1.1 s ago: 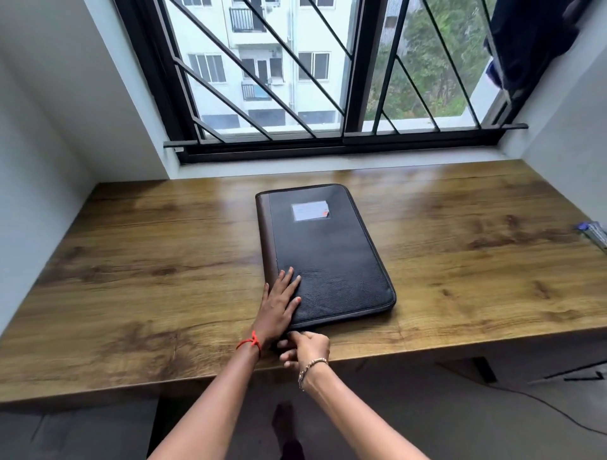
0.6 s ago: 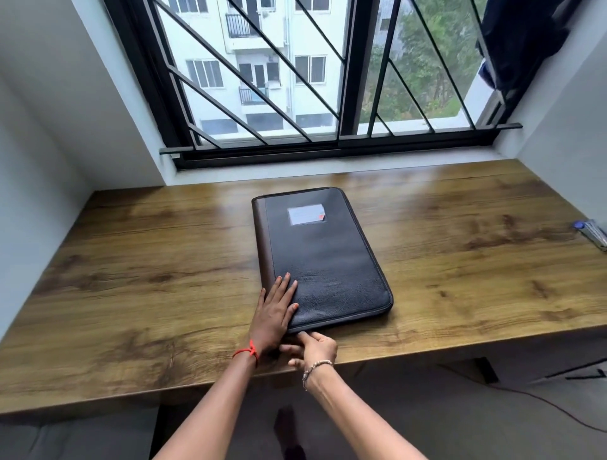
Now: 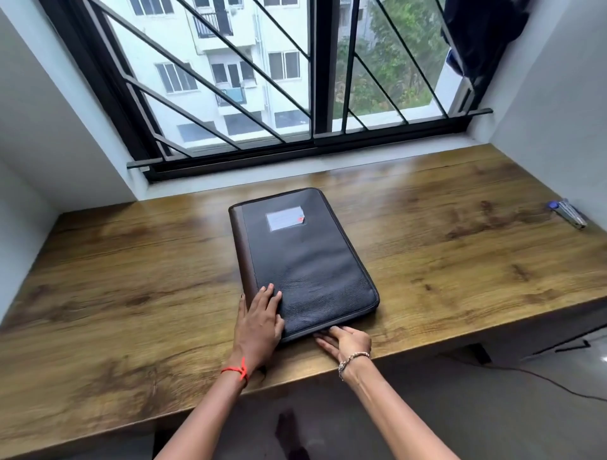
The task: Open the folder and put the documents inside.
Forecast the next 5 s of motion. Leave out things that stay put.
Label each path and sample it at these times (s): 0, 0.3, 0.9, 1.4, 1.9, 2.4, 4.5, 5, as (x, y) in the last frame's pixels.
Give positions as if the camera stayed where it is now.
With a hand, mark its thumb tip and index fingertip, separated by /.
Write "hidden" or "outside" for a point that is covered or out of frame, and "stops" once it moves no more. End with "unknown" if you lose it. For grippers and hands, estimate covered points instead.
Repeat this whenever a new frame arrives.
left hand: (278, 324)/(278, 311) (285, 322)/(283, 296) (325, 276)/(313, 264) (330, 255)/(317, 247) (322, 238)/(312, 226) (323, 239)/(313, 224) (308, 229)/(293, 215) (308, 228)/(292, 215)
right hand: (325, 332)/(330, 326) (358, 321)/(358, 317) (374, 285)/(374, 284) (362, 254)/(360, 250) (347, 230)/(344, 225) (339, 220)/(336, 217) (260, 202)/(256, 210) unknown

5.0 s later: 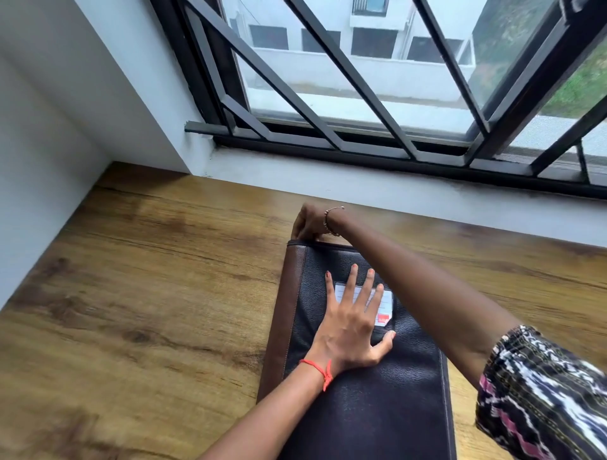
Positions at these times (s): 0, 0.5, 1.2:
black zip folder with brown spine: (358, 368) (358, 388) (351, 387)
left hand: (389, 332)/(375, 288) (339, 305)/(351, 291) (340, 425)/(316, 369)

